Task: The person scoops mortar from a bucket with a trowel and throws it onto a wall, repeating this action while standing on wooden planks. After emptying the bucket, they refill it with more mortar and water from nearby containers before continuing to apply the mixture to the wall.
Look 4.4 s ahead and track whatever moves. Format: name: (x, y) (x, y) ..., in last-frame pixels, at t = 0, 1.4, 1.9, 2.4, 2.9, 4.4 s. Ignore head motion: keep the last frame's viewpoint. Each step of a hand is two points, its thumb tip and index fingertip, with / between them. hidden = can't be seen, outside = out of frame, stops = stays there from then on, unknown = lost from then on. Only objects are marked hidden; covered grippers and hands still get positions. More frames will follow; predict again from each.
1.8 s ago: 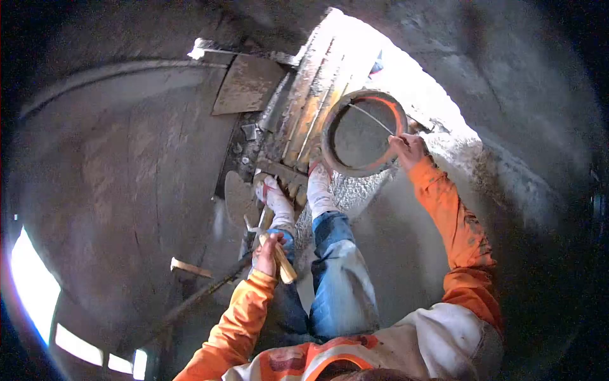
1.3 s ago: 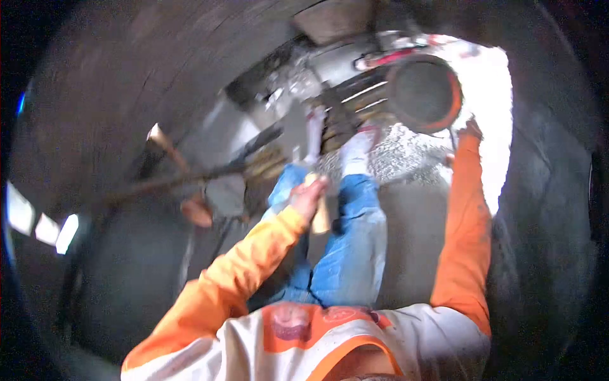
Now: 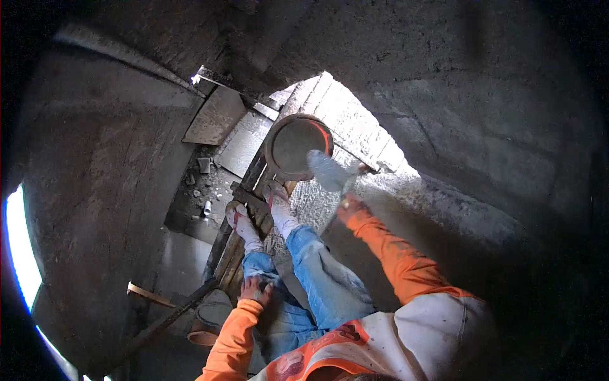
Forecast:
wooden-handled steel trowel: (332, 173) (312, 169) (328, 204) (425, 166) (307, 157) (337, 171)
left hand: (272, 286)/(257, 275) (243, 296)/(227, 289) stops
right hand: (340, 206)/(346, 195) (317, 187)/(323, 184) (347, 230)/(353, 226) (407, 191)/(407, 188) (306, 173)/(316, 167) (352, 204)/(355, 198)

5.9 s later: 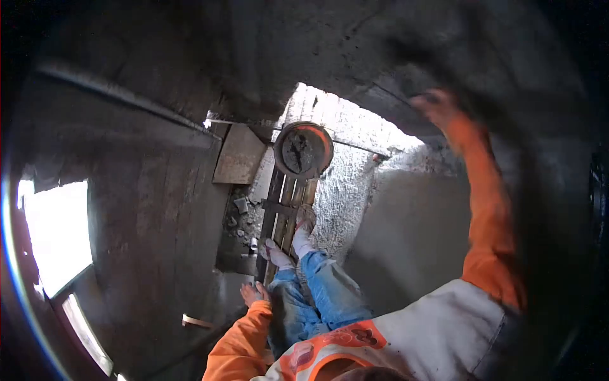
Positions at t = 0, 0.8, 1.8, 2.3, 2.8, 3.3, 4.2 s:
wooden-handled steel trowel: (404, 98) (309, 160) (314, 156) (317, 154) (306, 156) (329, 156) (321, 156)
left hand: (257, 285)/(248, 284) (287, 283)/(278, 281) (250, 279)/(242, 278) (288, 285)/(277, 282) (289, 283)/(279, 282) (255, 284)/(246, 282) (289, 291)/(277, 289)
right hand: (424, 100)/(425, 102) (318, 175)/(323, 171) (447, 123)/(444, 123) (336, 166)/(338, 158) (321, 174)/(326, 172) (368, 193)/(378, 185) (339, 166)/(341, 164)

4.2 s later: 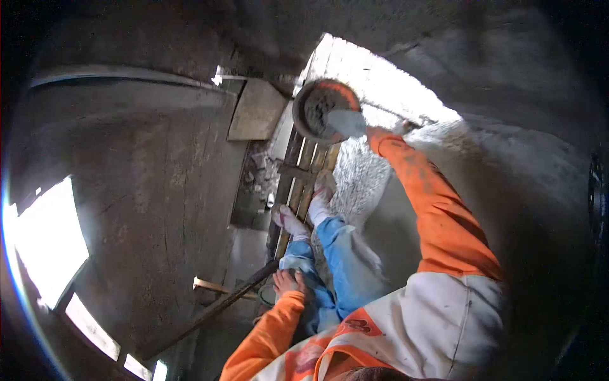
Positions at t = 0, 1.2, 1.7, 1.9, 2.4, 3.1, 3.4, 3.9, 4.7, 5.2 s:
wooden-handled steel trowel: (347, 123) hidden hidden hidden hidden (411, 83) (342, 109) (333, 116) outside (569, 190)
left hand: (299, 274)/(286, 270) (197, 268)/(195, 263) (214, 318)/(213, 315) (229, 309)/(226, 305) (196, 275)/(196, 270) (261, 291)/(259, 285) (304, 279)/(292, 271) (299, 274)/(286, 267) (254, 281)/(242, 275) (282, 276)/(274, 270)

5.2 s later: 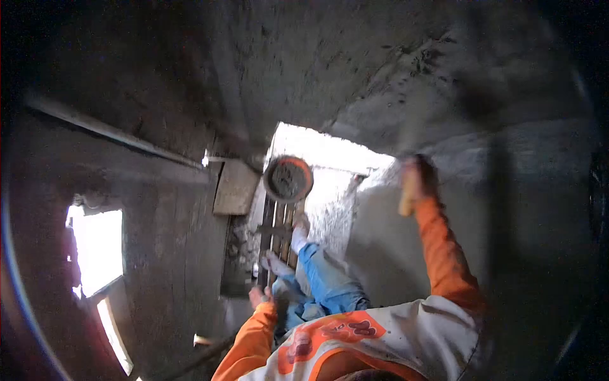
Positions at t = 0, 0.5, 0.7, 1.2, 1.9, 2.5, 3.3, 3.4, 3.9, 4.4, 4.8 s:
wooden-handled steel trowel: (411, 167) (293, 183) (290, 186) (309, 165) (533, 137) (293, 180) (299, 143) (297, 170) (529, 104) (302, 184) (290, 188)
left hand: (268, 289)/(262, 287) (283, 293)/(274, 290) (282, 293)/(273, 290) (257, 295)/(248, 291) (245, 306)/(240, 306) (286, 298)/(278, 297) (252, 301)/(244, 300) (239, 299)/(233, 299) (230, 307)/(226, 308) (281, 301)/(276, 300) (285, 297)/(277, 296)
right hand: (408, 164)/(406, 170) (297, 199)/(300, 191) (301, 201)/(305, 198) (335, 191)/(340, 183) (536, 114)/(528, 128) (298, 191)/(301, 188) (333, 173)/(343, 163) (379, 199)/(388, 180) (530, 93)/(518, 93) (317, 188)/(316, 185) (300, 198)/(299, 196)

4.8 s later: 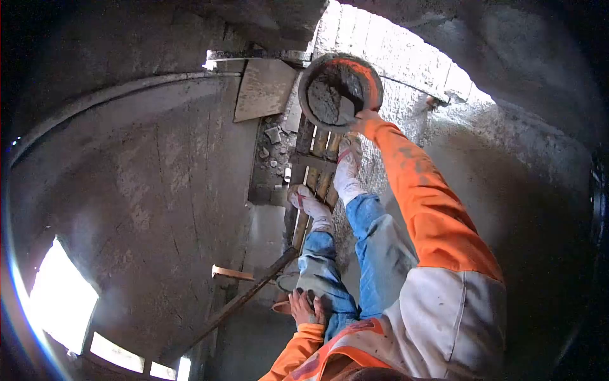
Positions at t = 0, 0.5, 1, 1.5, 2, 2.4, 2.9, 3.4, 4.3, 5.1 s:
wooden-handled steel trowel: (344, 109) (464, 54) hidden hidden (360, 91) (345, 97) hidden hidden (455, 215) (342, 106)
left hand: (317, 299)/(305, 293) (286, 319)/(274, 312) (222, 314)/(220, 313) (264, 325)/(259, 323) (327, 300)/(315, 293) (325, 301)/(312, 294) (266, 312)/(254, 308) (238, 312)/(232, 313) (288, 296)/(284, 290) (298, 112)/(300, 115)
right hand: (360, 127)/(358, 123) (502, 147)/(513, 132) unknown

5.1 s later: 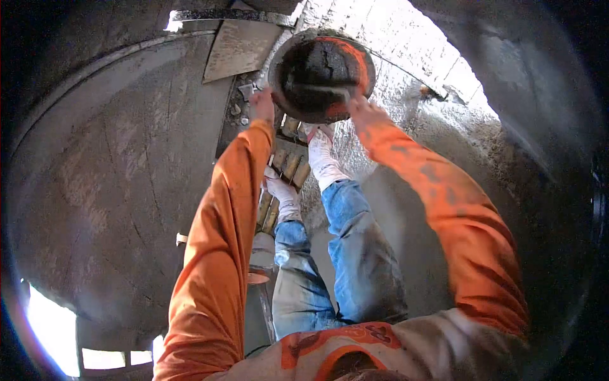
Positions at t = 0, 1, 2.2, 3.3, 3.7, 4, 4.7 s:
orange mortar-crusted bucket: (322, 76) (323, 91) (196, 327) outside outside (220, 350) outside
wooden-handled steel trowel: (325, 95) (364, 105) hidden hidden hidden hidden outside
left hand: (270, 92)/(272, 95) (300, 129)/(287, 123) (223, 331)/(223, 327) outside outside (233, 360)/(228, 347) outside
right hand: (359, 116)/(359, 104) (393, 140)/(403, 140) unknown

